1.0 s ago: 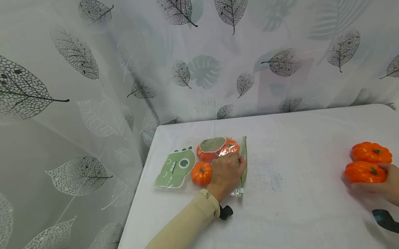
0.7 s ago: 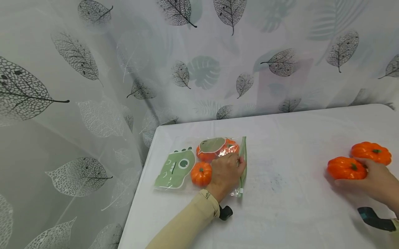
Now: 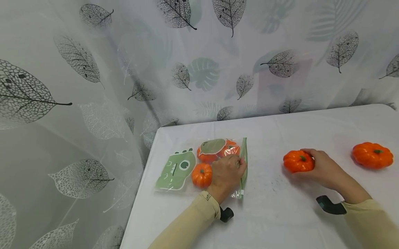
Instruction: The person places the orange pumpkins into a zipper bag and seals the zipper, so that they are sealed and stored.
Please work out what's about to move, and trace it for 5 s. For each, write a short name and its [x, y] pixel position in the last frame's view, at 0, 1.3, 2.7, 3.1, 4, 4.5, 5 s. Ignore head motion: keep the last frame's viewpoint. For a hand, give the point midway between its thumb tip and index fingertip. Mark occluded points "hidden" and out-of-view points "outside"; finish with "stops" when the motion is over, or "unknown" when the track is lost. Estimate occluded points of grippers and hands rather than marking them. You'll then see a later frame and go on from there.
small orange pumpkin: [299, 162] [257, 159] [246, 156] [243, 155] hidden hidden hidden
right hand: [303, 164] [258, 159] [251, 157] [251, 157] [245, 157] [245, 157] [273, 144]

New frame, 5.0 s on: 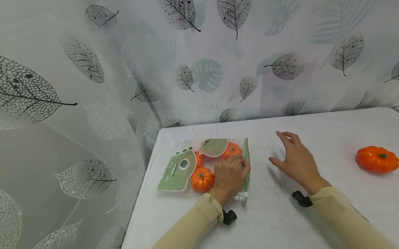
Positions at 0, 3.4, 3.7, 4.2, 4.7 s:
small orange pumpkin: [377, 159] hidden [326, 154] [296, 158] [270, 165]

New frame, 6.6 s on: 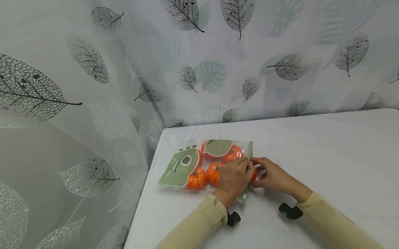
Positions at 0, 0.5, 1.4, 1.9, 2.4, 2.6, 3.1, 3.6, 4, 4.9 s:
small orange pumpkin: [247, 174] [240, 172] [227, 169] [226, 170] [233, 169] stops
left hand: [252, 163] [252, 163] [253, 162] [254, 161] [257, 157] [258, 157] [262, 162] [250, 158] [253, 173] [256, 191]
right hand: [249, 172] [251, 172] [246, 169] [249, 171] [261, 157] [267, 153] [272, 149] [267, 158] [266, 174] [260, 189]

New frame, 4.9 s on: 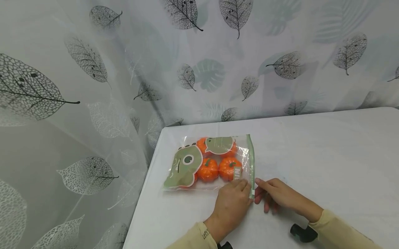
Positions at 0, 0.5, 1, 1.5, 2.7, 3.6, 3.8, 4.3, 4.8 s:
left hand: [253, 192] [252, 193] [251, 195] [249, 197] [249, 198] [249, 198] [249, 198] [250, 200] [249, 202]
right hand: [257, 189] [256, 192] [255, 196] [255, 195] [253, 185] [252, 177] [252, 175] [253, 170] [252, 166]

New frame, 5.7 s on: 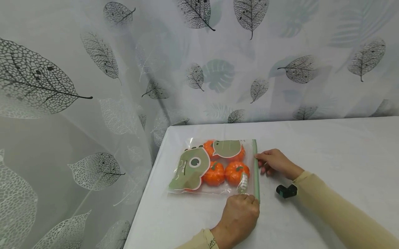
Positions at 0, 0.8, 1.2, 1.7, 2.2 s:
right hand: [258, 160] [259, 154] [260, 150] [260, 145] [262, 143]

